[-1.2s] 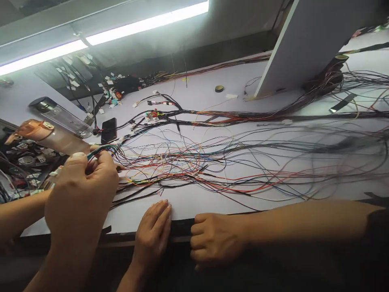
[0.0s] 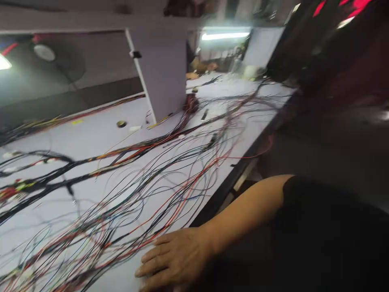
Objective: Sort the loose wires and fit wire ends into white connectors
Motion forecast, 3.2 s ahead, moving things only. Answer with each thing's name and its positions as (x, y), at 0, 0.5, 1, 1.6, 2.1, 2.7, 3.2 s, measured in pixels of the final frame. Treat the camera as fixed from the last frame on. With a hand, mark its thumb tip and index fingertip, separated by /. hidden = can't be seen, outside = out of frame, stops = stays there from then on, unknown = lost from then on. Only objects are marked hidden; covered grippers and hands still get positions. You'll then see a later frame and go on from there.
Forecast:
right hand: outside/(145, 281) (199, 233)/(181, 215) (197, 236)/(178, 221) (202, 236)/(182, 228) (203, 236)/(182, 228) (201, 231)/(181, 228) outside/(68, 285)

